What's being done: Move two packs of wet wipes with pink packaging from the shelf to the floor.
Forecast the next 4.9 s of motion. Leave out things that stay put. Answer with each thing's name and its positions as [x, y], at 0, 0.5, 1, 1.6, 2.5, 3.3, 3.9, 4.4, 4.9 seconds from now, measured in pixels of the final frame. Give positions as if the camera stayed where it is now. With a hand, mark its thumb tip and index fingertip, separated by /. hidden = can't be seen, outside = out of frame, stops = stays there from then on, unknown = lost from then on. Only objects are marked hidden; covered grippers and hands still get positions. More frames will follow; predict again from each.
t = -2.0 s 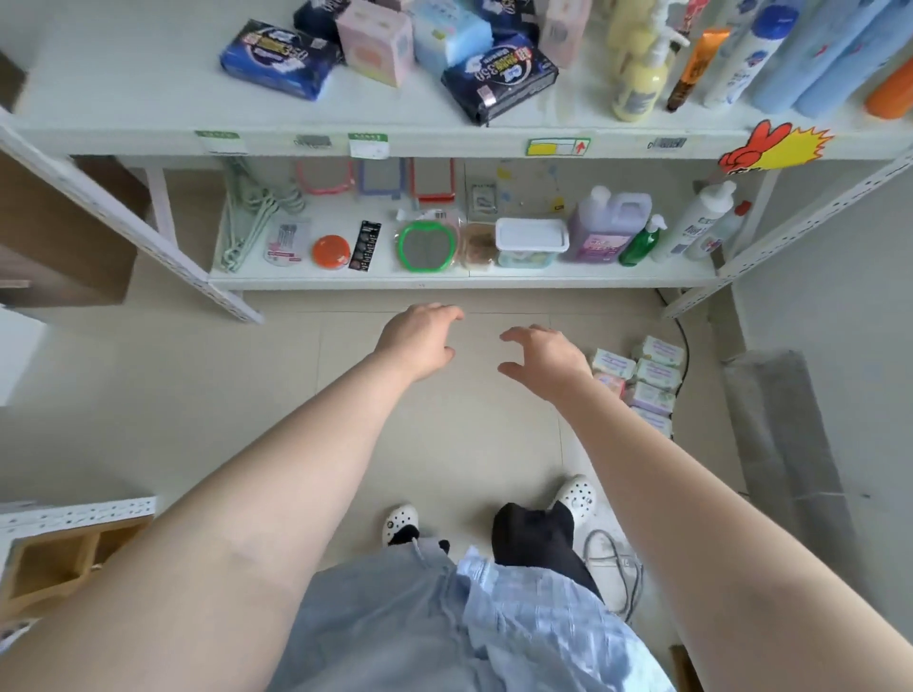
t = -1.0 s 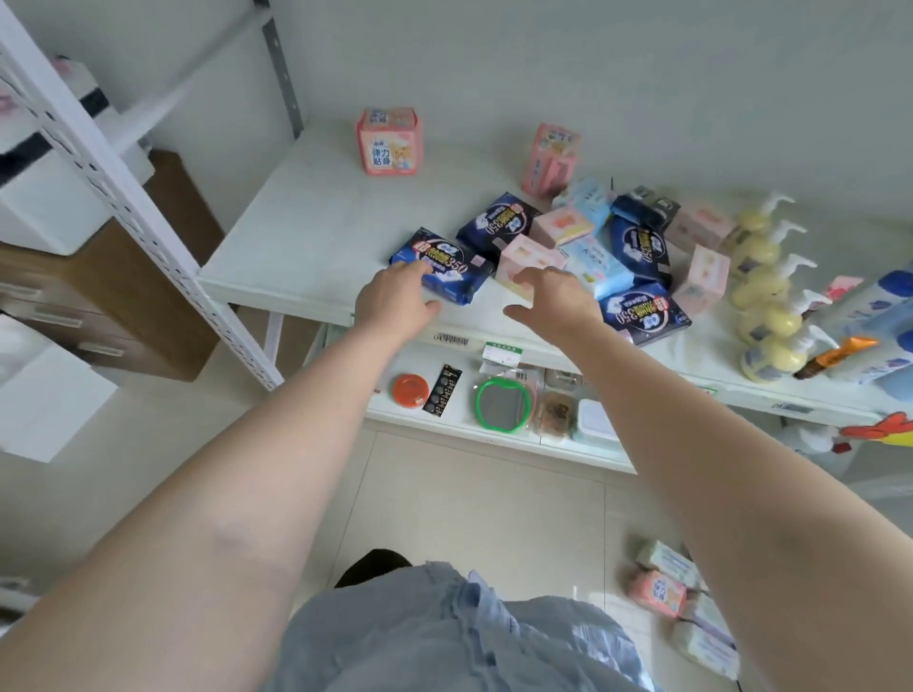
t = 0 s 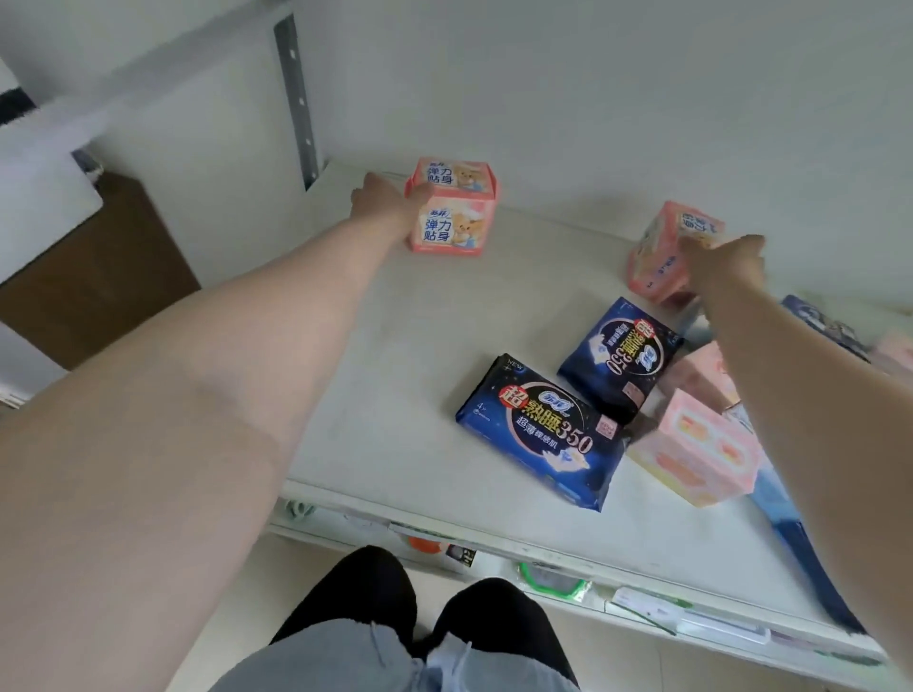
pink wipes pack with bear print: [452, 208] [469, 219] [475, 217] [597, 563] outside outside outside outside outside
pink wipes pack with bear print: [673, 253] [605, 232] [653, 196] [790, 412] outside outside outside outside outside
left hand: [429, 177]/[379, 184] [451, 190]/[436, 210] [441, 194]/[441, 196] [540, 541]/[537, 498] outside outside outside outside outside
right hand: [684, 235]/[745, 247] [606, 247]/[639, 216] [683, 184]/[684, 200] [901, 434]/[869, 452] unknown

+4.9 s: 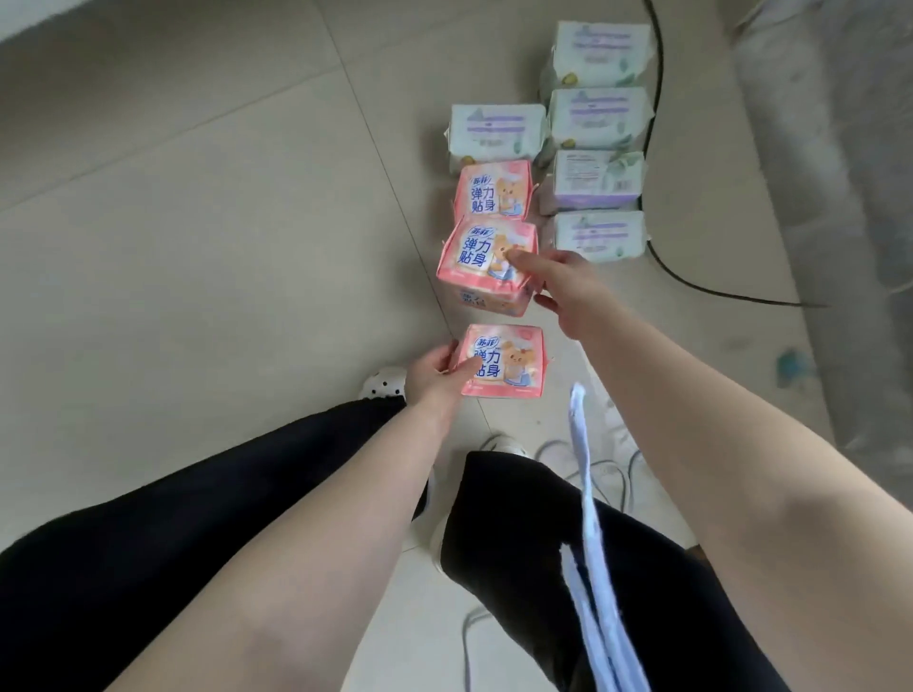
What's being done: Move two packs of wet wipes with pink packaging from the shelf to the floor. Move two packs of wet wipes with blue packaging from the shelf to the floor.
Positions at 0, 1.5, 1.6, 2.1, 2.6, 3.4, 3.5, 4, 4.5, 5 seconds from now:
pink wipes pack with bear print: [501, 361] [488, 320] stops
left hand: [481, 363]/[469, 348] [471, 311]/[433, 269] [473, 313]/[440, 263] unknown
right hand: [503, 257]/[528, 262] [536, 300]/[557, 297] [558, 306]/[583, 293] unknown

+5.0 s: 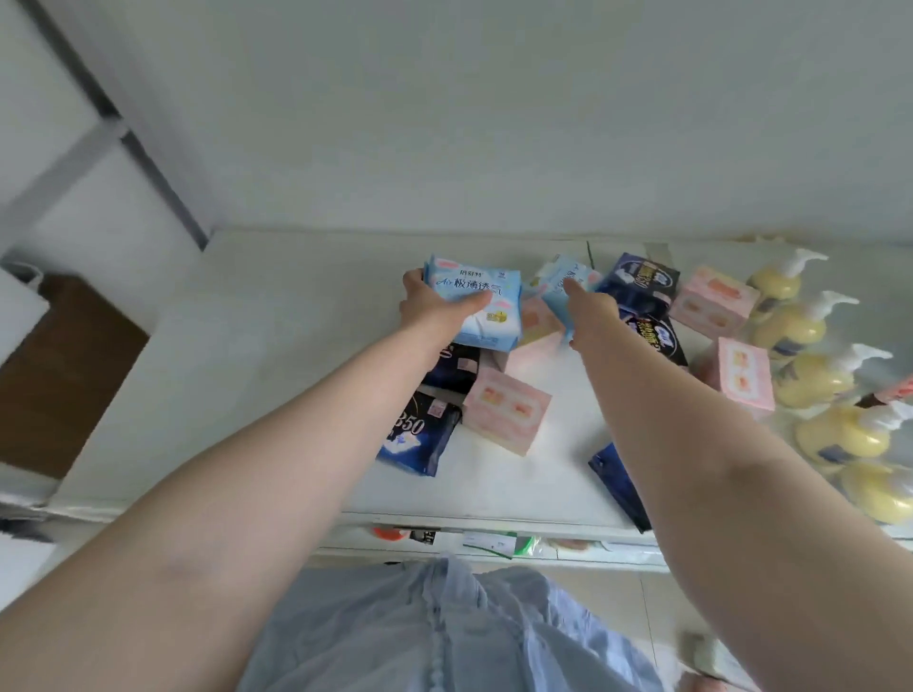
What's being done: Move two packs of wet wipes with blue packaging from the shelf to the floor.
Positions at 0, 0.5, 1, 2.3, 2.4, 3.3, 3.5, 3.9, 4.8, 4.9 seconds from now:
light blue wipes pack: [475, 302] [442, 291] [475, 302] outside outside outside outside outside outside outside
light blue wipes pack: [562, 285] [551, 267] [541, 241] outside outside outside outside outside [656, 665] [665, 663]
left hand: [489, 289]/[437, 278] [433, 275]/[410, 277] [460, 303]/[461, 276] outside outside outside outside outside [650, 664]/[638, 658] [659, 665]/[646, 656]
right hand: [567, 278]/[567, 298] [543, 261]/[574, 273] [565, 234]/[581, 231] outside outside outside outside outside [657, 688]/outside [662, 686]/[657, 686]

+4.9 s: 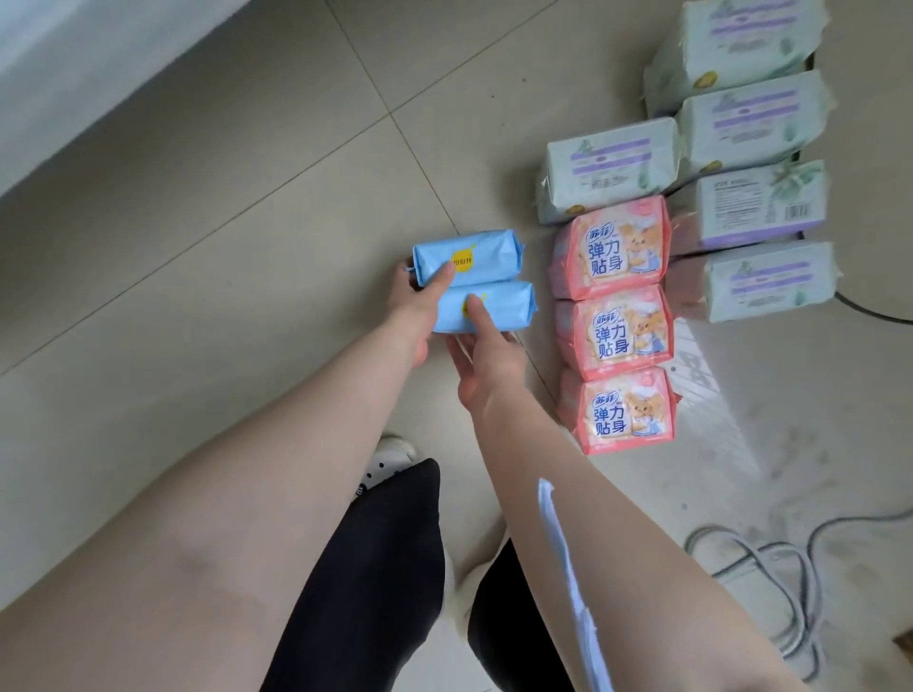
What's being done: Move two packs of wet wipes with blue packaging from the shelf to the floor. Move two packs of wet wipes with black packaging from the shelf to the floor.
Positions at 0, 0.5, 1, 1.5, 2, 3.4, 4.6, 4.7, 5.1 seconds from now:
light blue wipes pack: [482, 307] [510, 290] stops
light blue wipes pack: [466, 258] [504, 235] stops
left hand: [457, 268]/[438, 269] [491, 239]/[470, 240] [441, 296]/[395, 277] unknown
right hand: [463, 302]/[470, 304] [496, 281]/[503, 291] [558, 309]/[548, 348] unknown

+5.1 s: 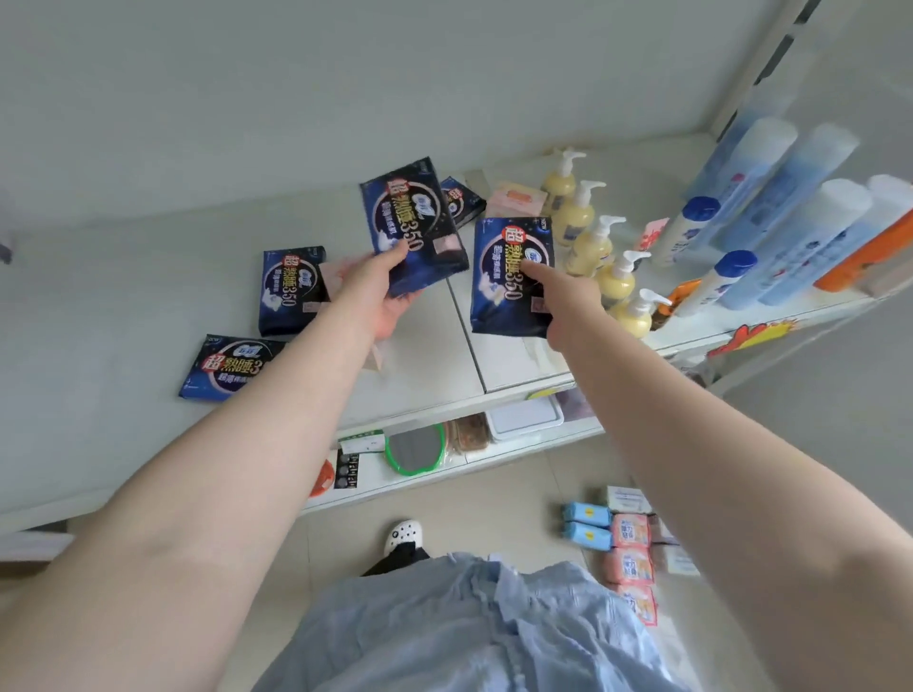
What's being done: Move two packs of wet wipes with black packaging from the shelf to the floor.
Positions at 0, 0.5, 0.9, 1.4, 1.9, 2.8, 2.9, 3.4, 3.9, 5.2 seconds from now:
black and navy wipes pack: [512, 275] [446, 285] [361, 425] [455, 634] outside [724, 661] [718, 641] [628, 579] [577, 557] [583, 555]
black and navy wipes pack: [414, 225] [394, 291] [324, 455] [433, 688] outside outside [716, 680] [626, 600] [577, 572] [578, 571]
left hand: [412, 247]/[413, 249] [384, 322]/[377, 305] [314, 458]/[289, 422] outside/[391, 628] outside [705, 652]/[679, 640] [698, 631]/[675, 624] [616, 571]/[602, 568] [566, 558]/[562, 555] [592, 562]/[574, 545]
right hand: [518, 266]/[535, 279] [437, 276]/[427, 288] [332, 488]/[346, 441] outside/[492, 636] outside [751, 680]/[751, 672] [747, 658]/[743, 654] [649, 583]/[650, 588] [588, 566]/[596, 579] [618, 563]/[623, 571]

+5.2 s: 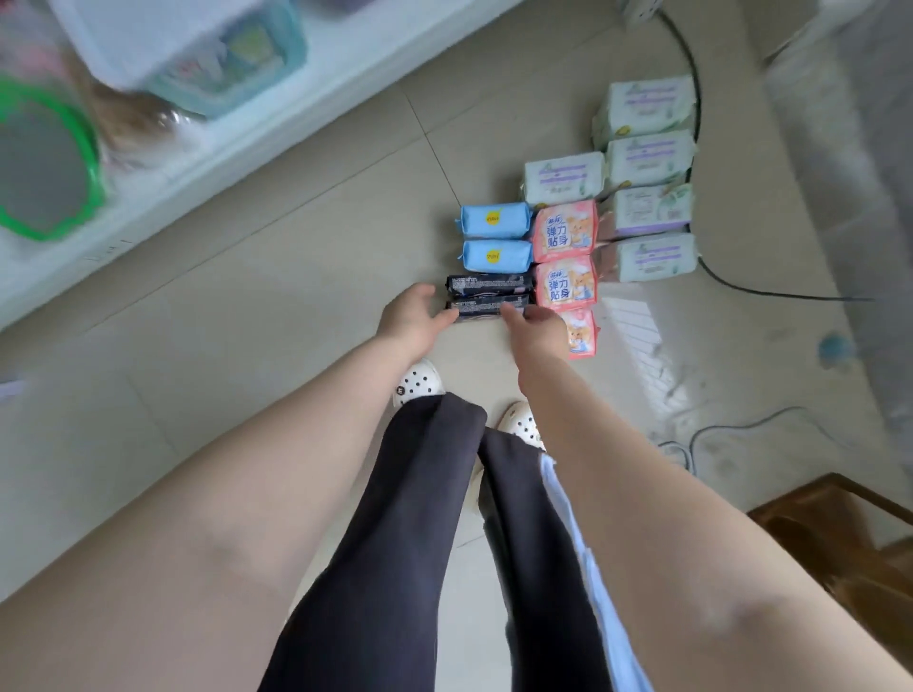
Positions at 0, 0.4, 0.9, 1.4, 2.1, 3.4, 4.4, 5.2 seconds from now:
left hand: [454, 310]/[432, 287] [303, 504]/[313, 336] unknown
right hand: [503, 303]/[522, 309] [507, 471]/[524, 344] unknown

